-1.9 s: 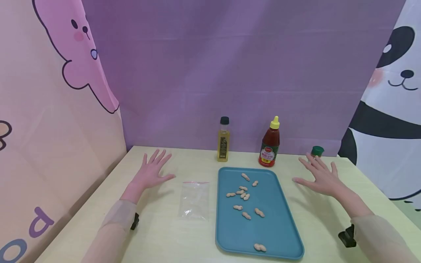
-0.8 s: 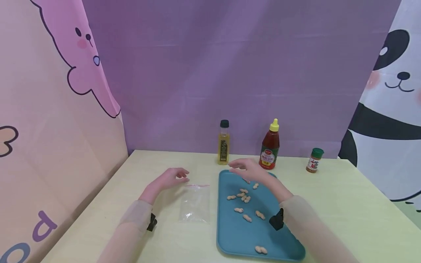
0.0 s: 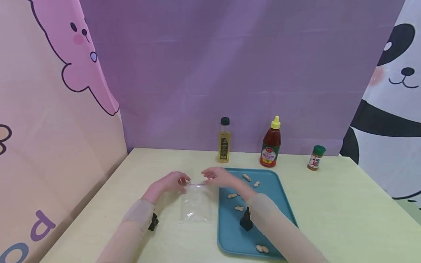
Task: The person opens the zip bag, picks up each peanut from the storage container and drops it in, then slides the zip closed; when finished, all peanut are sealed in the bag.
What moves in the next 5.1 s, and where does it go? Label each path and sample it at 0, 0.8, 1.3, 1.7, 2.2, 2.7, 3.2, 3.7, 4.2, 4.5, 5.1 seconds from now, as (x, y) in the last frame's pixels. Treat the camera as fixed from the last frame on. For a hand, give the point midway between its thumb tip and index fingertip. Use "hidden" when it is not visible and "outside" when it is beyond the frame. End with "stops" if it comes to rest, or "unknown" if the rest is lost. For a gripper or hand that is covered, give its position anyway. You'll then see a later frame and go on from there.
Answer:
clear plastic zip bag: (196, 202) (189, 206) (187, 192) (193, 188) (195, 193) (195, 192) (198, 185) (201, 181) stops
left hand: (197, 184) (195, 185) (200, 172) (204, 169) (210, 174) (210, 174) (208, 173) (202, 173) (195, 170) (204, 171) (214, 171)
right hand: (212, 176) (210, 185) (208, 179) (211, 176) (212, 177) (214, 175) (214, 172) (217, 170) (214, 176) stops

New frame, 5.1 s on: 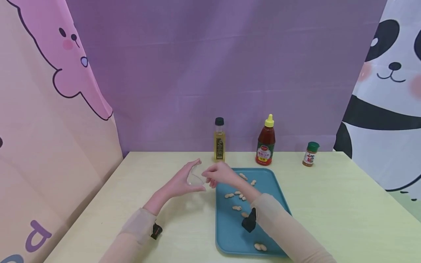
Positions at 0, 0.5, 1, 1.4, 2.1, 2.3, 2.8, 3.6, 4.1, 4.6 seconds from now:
peanut in shell: (253, 183) (253, 183) (253, 183) (253, 183) (253, 183) (253, 183) (255, 188) (261, 191) (261, 182) (235, 173)
right hand: (211, 175) (213, 175) (218, 171) (241, 169) (261, 177) (261, 179) (262, 185) (268, 189) (267, 180) (244, 171)

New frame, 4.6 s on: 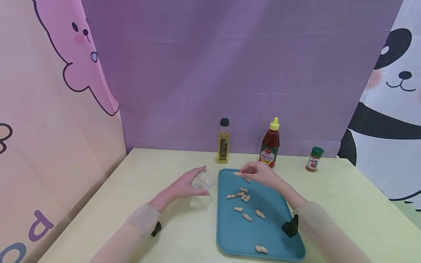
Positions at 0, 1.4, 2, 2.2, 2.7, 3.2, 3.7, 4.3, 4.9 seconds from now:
peanut in shell: (247, 179) (247, 179) (247, 179) (247, 179) (244, 178) (244, 183) (243, 185) (244, 179) (231, 175)
right hand: (247, 173) (220, 174) (243, 167) (248, 168) (250, 177) (251, 180) (251, 183) (253, 178) (241, 175)

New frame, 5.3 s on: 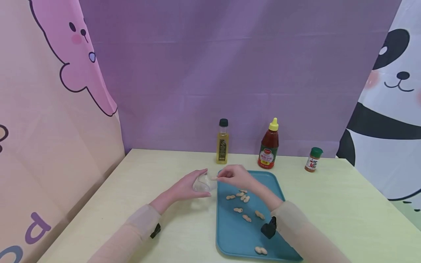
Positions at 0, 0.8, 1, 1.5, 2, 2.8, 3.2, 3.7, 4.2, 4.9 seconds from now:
peanut in shell: (259, 215) (259, 215) (259, 215) (259, 215) (259, 215) (261, 211) (263, 208) (264, 209) (259, 196) (231, 183)
right hand: (225, 177) (220, 182) (221, 181) (237, 184) (256, 200) (267, 210) (269, 204) (270, 206) (265, 195) (239, 182)

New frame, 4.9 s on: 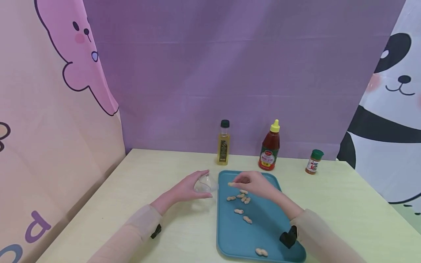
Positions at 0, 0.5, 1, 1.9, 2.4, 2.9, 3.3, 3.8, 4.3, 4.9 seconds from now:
peanut in shell: (232, 184) (215, 183) hidden hidden hidden hidden hidden hidden hidden hidden
plump peanut in shell: (262, 252) (262, 252) (262, 252) (262, 252) (262, 252) (262, 252) (262, 244) (264, 233) (264, 235) (264, 224)
right hand: (239, 183) (223, 181) (220, 183) (244, 198) (257, 222) (264, 242) (266, 239) (268, 227) (271, 231) (269, 222)

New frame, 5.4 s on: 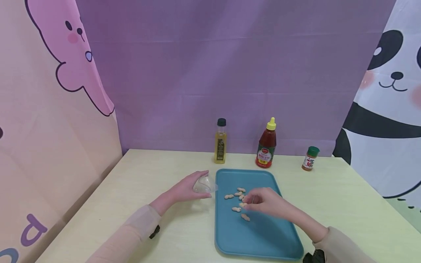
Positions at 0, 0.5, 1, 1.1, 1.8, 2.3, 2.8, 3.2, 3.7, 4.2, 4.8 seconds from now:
plump peanut in shell: (244, 205) (223, 189) (214, 186) (213, 186) hidden hidden hidden hidden hidden hidden hidden
peanut in shell: (245, 217) (245, 217) (245, 217) (245, 217) (245, 217) (245, 217) (245, 217) (245, 218) (249, 218) (249, 219) (247, 205)
right hand: (250, 203) (230, 188) (223, 184) (222, 183) (228, 184) (245, 196) (250, 213) (252, 216) (255, 214) (255, 216) (252, 203)

